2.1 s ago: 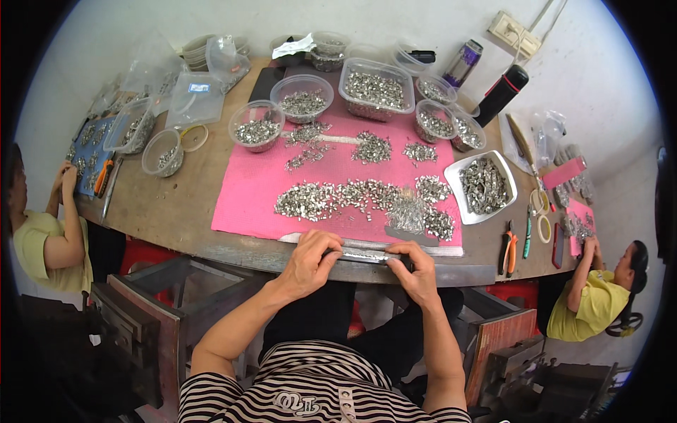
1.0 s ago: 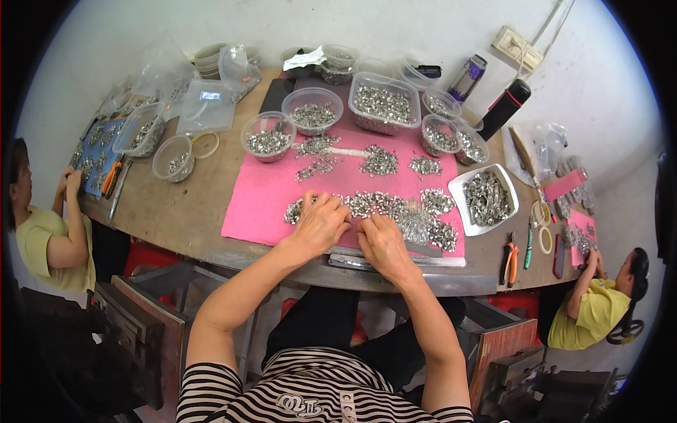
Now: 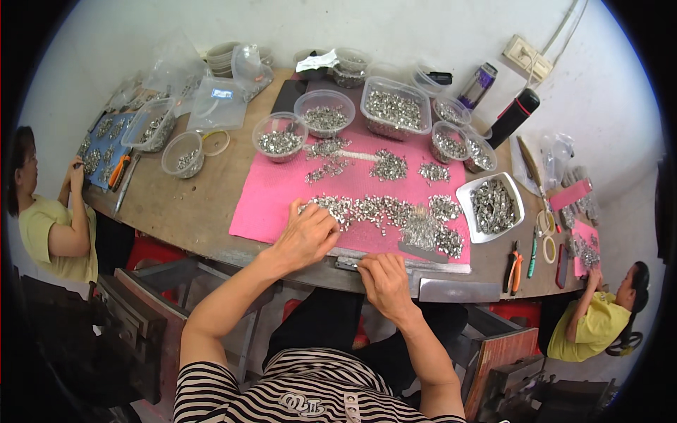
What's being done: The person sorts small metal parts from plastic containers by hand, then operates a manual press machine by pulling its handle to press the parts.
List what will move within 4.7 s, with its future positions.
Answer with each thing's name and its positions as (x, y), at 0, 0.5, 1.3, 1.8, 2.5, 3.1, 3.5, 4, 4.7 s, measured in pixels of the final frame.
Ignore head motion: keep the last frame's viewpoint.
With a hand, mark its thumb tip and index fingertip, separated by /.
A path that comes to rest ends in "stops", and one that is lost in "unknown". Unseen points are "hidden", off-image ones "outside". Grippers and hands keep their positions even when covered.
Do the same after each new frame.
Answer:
left hand: (336, 234)/(333, 230) (334, 243)/(334, 239) (323, 234)/(324, 231) (356, 257)/(356, 255) (358, 267)/(360, 259) (352, 266)/(353, 257) (313, 182)/(316, 173) (323, 177)/(326, 167) (324, 170)/(325, 167)
right hand: (362, 267)/(363, 264) (354, 221)/(352, 218) (355, 227)/(358, 222) (370, 230)/(371, 229) (371, 266)/(374, 263) (354, 224)/(357, 220) (346, 229)/(353, 224) (349, 226)/(355, 221) (356, 221)/(360, 220)

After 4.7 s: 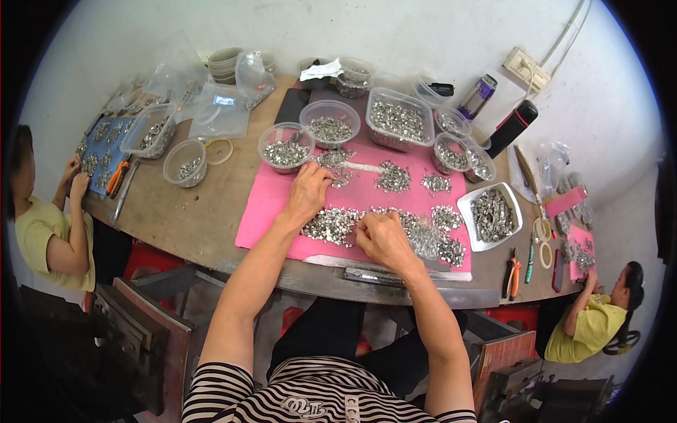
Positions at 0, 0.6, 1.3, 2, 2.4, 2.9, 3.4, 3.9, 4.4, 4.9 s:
left hand: (328, 181)/(328, 178) (357, 229)/(359, 226) (354, 247)/(355, 242) (346, 251)/(345, 248) (345, 253)/(345, 249) (362, 264)/(363, 260) (375, 277)/(377, 273) (376, 281)/(377, 275) (355, 250)/(353, 247) (358, 250)/(354, 248)
right hand: (360, 231)/(364, 231) (390, 259)/(395, 257) (396, 260)/(398, 258) (378, 275)/(380, 273) (373, 247)/(376, 245) (385, 254)/(388, 253) (385, 255)/(389, 254) (396, 261)/(400, 259) (398, 260)/(400, 258) (395, 270)/(398, 267)

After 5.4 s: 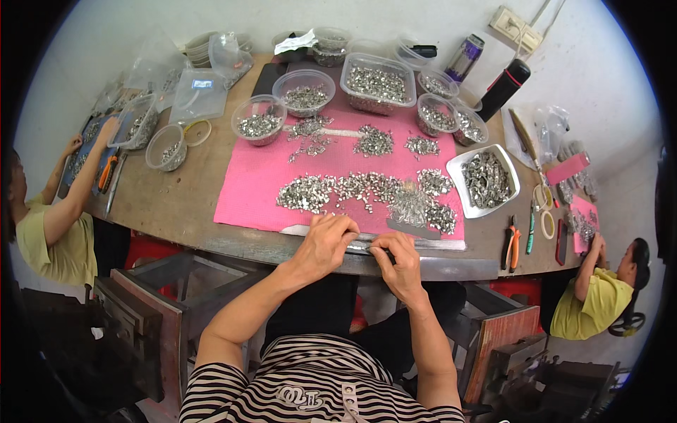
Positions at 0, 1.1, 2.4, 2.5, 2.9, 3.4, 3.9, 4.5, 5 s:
long metal jig holding small links: (360, 249) hidden (364, 248) (365, 247) (364, 252) (397, 258) (534, 367) stops
left hand: (353, 235)/(353, 232) (361, 256)/(363, 246) (360, 255)/(358, 246) (360, 254)/(357, 245) (361, 254)/(359, 245) (343, 250)/(342, 234) (509, 332)/(522, 324) (519, 362)/(527, 352) (490, 381)/(519, 353)
right hand: (374, 248)/(376, 246) (355, 218)/(355, 211) (381, 245)/(383, 242) (381, 248)/(382, 244) (380, 252)/(380, 245) (402, 275)/(413, 248) (491, 380)/(508, 379) outside unknown

